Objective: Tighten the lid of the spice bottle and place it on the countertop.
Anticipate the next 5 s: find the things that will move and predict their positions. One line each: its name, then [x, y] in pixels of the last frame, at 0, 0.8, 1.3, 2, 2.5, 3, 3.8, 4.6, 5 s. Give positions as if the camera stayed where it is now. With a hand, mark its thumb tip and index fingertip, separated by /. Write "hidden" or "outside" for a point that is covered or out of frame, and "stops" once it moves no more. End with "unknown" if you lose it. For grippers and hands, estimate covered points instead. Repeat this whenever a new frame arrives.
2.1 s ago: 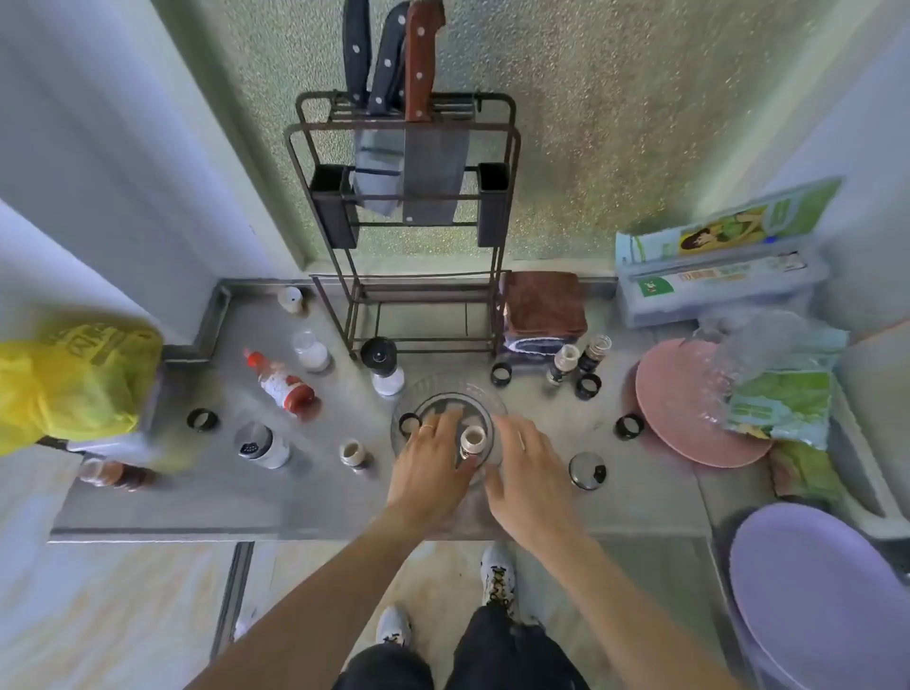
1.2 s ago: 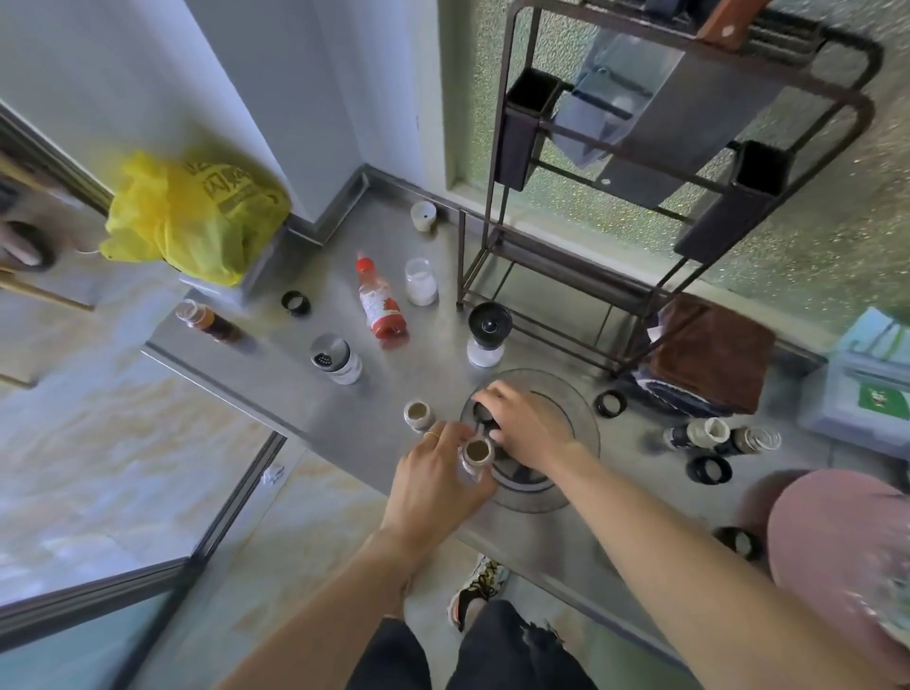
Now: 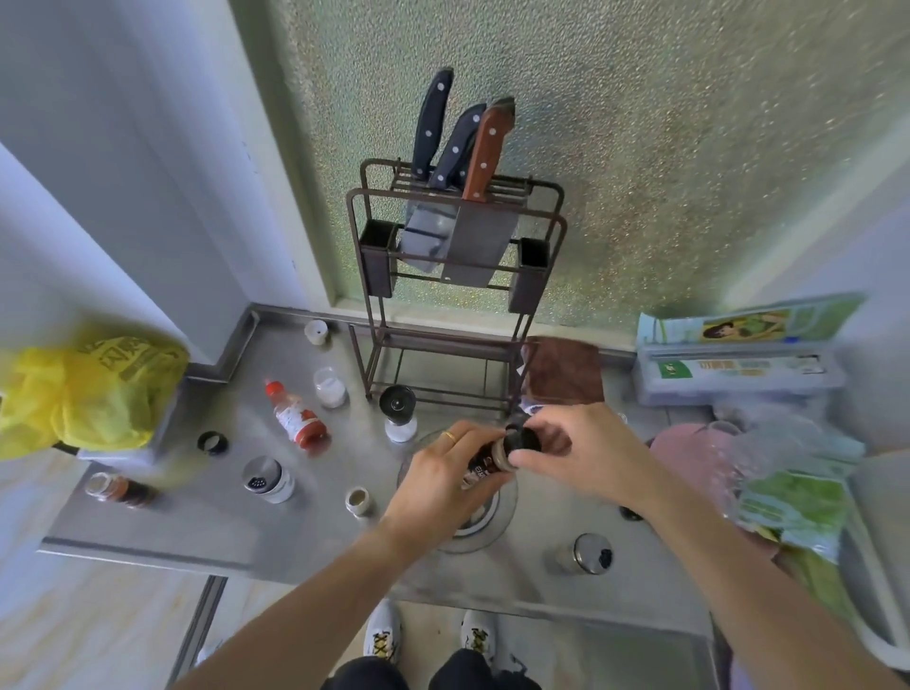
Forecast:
dark-labeled spice bottle: [488, 458] [497, 476] [528, 493] [541, 498] hidden hidden [547, 497] stops
black bottle cap: [522, 442] [531, 469] [554, 482] [548, 488] stops
spice bottle with pale powder: [576, 436] [576, 436] [576, 436] [576, 436] [576, 436] [576, 436] [600, 429] [561, 457] [546, 473]
black bottle cap: [631, 512] [631, 512] [631, 512] [631, 512] [636, 506] [618, 500] [664, 434] [615, 452] [597, 471]
left hand: [509, 475]/[503, 432] [521, 491]/[512, 452] [546, 501]/[538, 463] [526, 511]/[547, 478] [570, 490]/[584, 467] [591, 460]/[584, 431] [619, 444]/[622, 413] [593, 485]/[600, 436] [575, 500]/[583, 452]
right hand: [513, 457]/[522, 444] [519, 464]/[529, 450] [536, 492]/[552, 474] [546, 494]/[554, 475] [663, 532]/[647, 500] [635, 504]/[629, 483] [666, 452]/[676, 413] [605, 478]/[616, 441] [592, 498]/[593, 457]

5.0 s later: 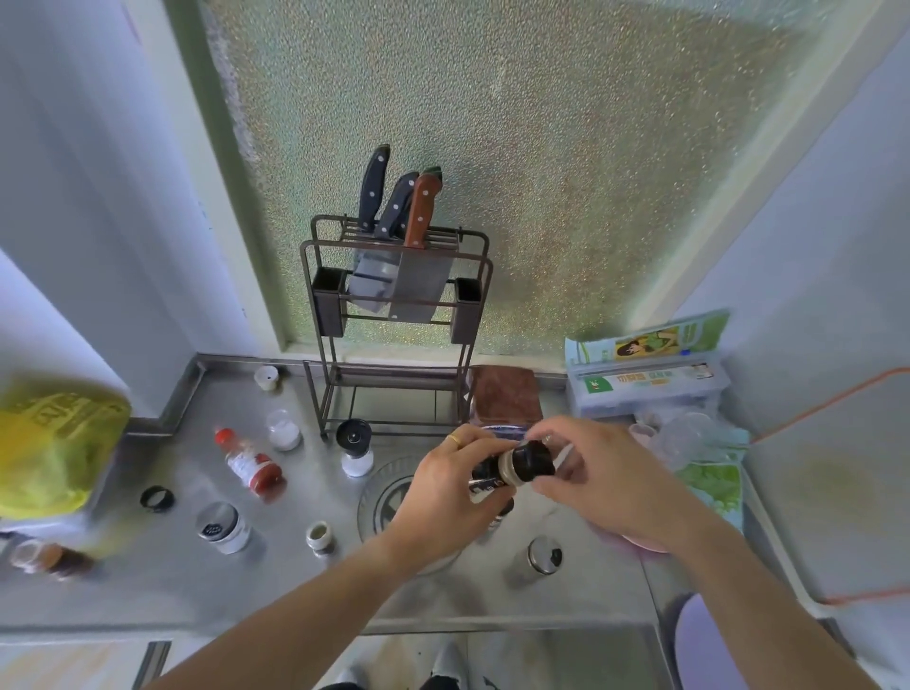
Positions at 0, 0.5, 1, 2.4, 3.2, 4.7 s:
spice bottle with pale powder: [493, 471] [490, 479] [511, 481] [554, 512] stops
black bottle cap: [533, 460] [527, 468] [553, 463] [565, 503] stops
spice bottle with brown powder: hidden hidden hidden hidden [550, 424] [445, 431]
black bottle cap: hidden hidden hidden [552, 465] [603, 412] [484, 422]
left hand: [517, 485]/[519, 443] [515, 497]/[517, 453] [545, 492]/[541, 454] [555, 439]/[576, 419] [572, 426]/[575, 401] [466, 455]/[453, 410]
right hand: [528, 476]/[527, 444] [514, 483]/[527, 458] [532, 480]/[551, 453] [549, 454]/[559, 450] [602, 409]/[613, 399] [479, 400]/[501, 419]

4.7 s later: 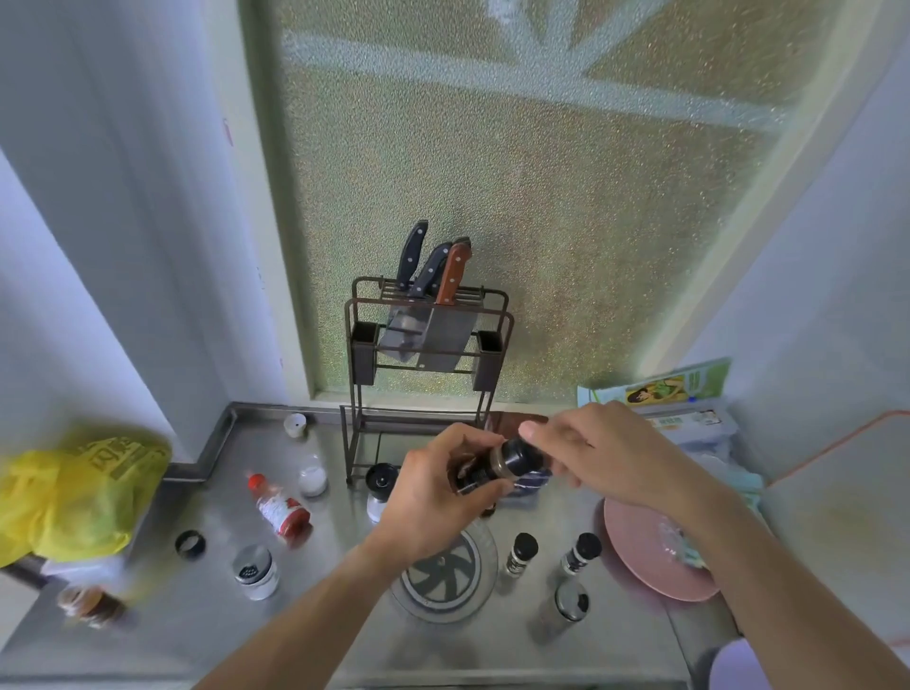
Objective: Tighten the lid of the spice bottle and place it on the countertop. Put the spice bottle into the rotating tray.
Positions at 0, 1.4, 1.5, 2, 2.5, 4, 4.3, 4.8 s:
spice bottle with brown powder: [483, 467] [552, 518] stops
black bottle cap: [522, 455] [561, 506] stops
dark-labeled spice bottle: [351, 581] [351, 581] [351, 581] [351, 581] hidden [309, 469] [302, 480] [312, 486]
black bottle cap: [489, 501] [489, 501] [489, 501] hidden hidden [337, 432] [328, 446] [341, 459]
left hand: [509, 484]/[497, 444] [528, 496]/[520, 487] [523, 498]/[514, 490] [451, 501]/[444, 498] [388, 540]/[376, 530] [331, 475]/[311, 431] [325, 484]/[304, 443] [338, 489]/[321, 447]
right hand: [522, 433]/[539, 452] [558, 499]/[568, 484] [559, 502]/[570, 490] [501, 494]/[485, 485] [470, 496]/[465, 477] [323, 450]/[321, 425] [315, 459]/[319, 433] [324, 437]/[359, 451]

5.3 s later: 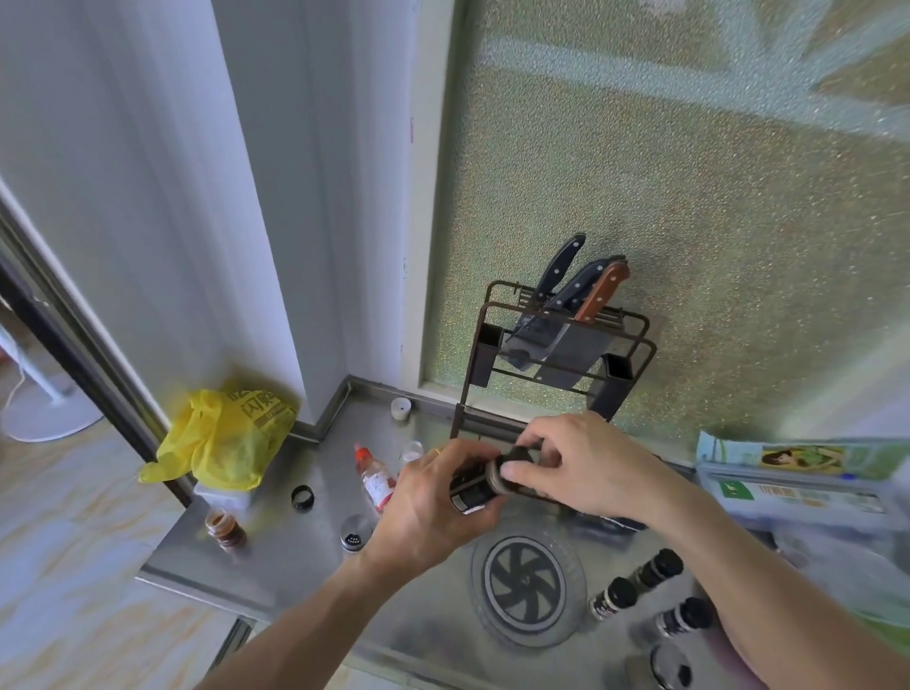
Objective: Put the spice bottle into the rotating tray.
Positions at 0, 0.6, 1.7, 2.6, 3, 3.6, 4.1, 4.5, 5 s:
dark-labeled spice bottle: [476, 485] [570, 503] hidden [603, 557] stops
black bottle cap: [516, 467] [608, 483] hidden [618, 545] stops
red-capped sauce bottle: [375, 481] [375, 481] [375, 481] [372, 475] [394, 479] [522, 537] stops
left hand: [506, 498]/[493, 451] [602, 509]/[582, 479] [540, 533]/[550, 509] [338, 478]/[342, 473] [365, 473]/[364, 461] [477, 532]/[484, 518] [421, 506]/[432, 491] [310, 491]/[311, 470] [246, 514]/[250, 483]
right hand: [506, 476]/[513, 448] [589, 487]/[602, 474] [581, 522]/[582, 499] [366, 483]/[383, 476] [377, 497]/[393, 462] [504, 537]/[520, 531] [462, 558]/[473, 555] [334, 489]/[340, 472] [309, 497]/[292, 496]

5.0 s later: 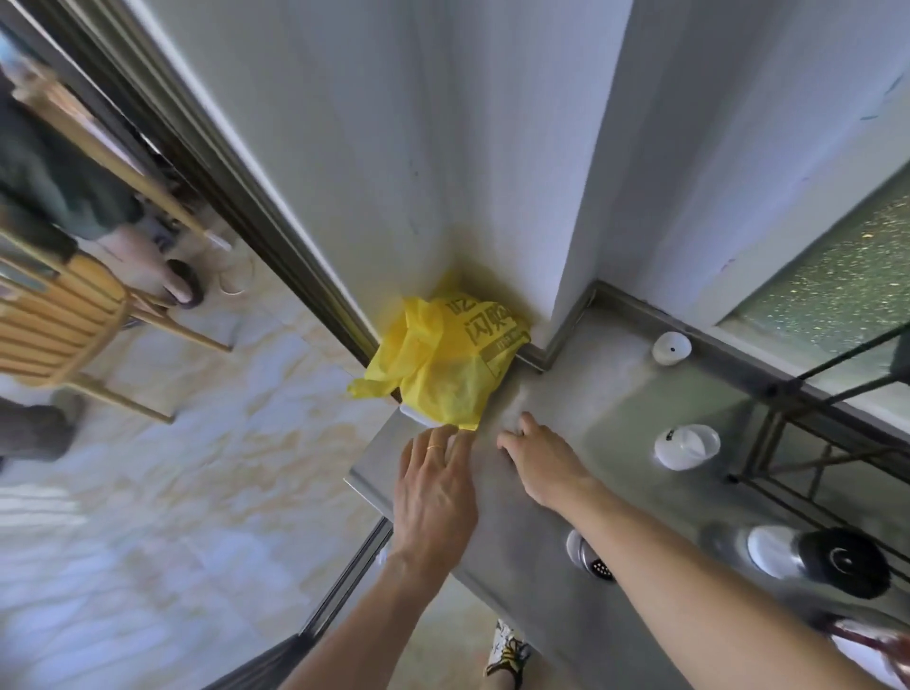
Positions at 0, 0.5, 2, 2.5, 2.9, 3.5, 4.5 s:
spice bottle with orange powder: [443, 471] [456, 472] [905, 643] [885, 663] [888, 686] [809, 598] [703, 574]
black bottle cap: [508, 450] [502, 446] outside outside outside [881, 604] [708, 573]
left hand: [462, 479]/[469, 440] [466, 478]/[456, 452] outside outside outside [866, 659]/[844, 577] [690, 491]/[700, 459]
right hand: [532, 460]/[510, 450] [485, 466]/[489, 436] outside outside outside [883, 677]/[883, 589] [754, 548]/[738, 488]

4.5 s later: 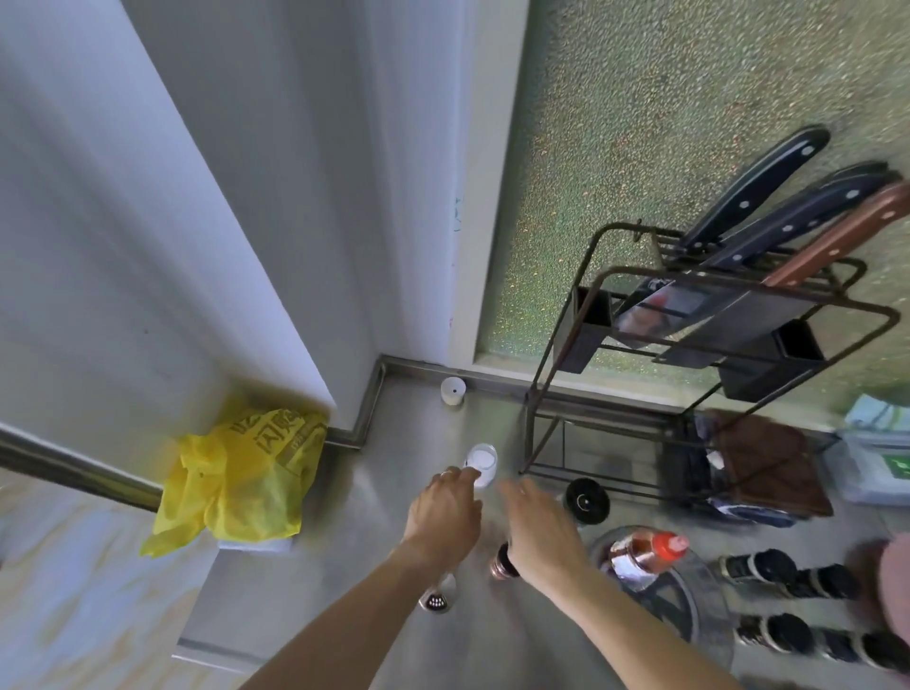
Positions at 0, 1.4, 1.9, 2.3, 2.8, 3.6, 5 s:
clear salt jar: [481, 465] [429, 406] outside outside outside outside [649, 619]
beige jar lid: [452, 390] [479, 361] outside hidden hidden outside [668, 610]
left hand: [475, 500]/[477, 472] [454, 424]/[435, 382] outside/[895, 357] outside outside outside [616, 626]/[606, 577]
right hand: [520, 522]/[500, 483] [465, 387]/[463, 349] outside unknown

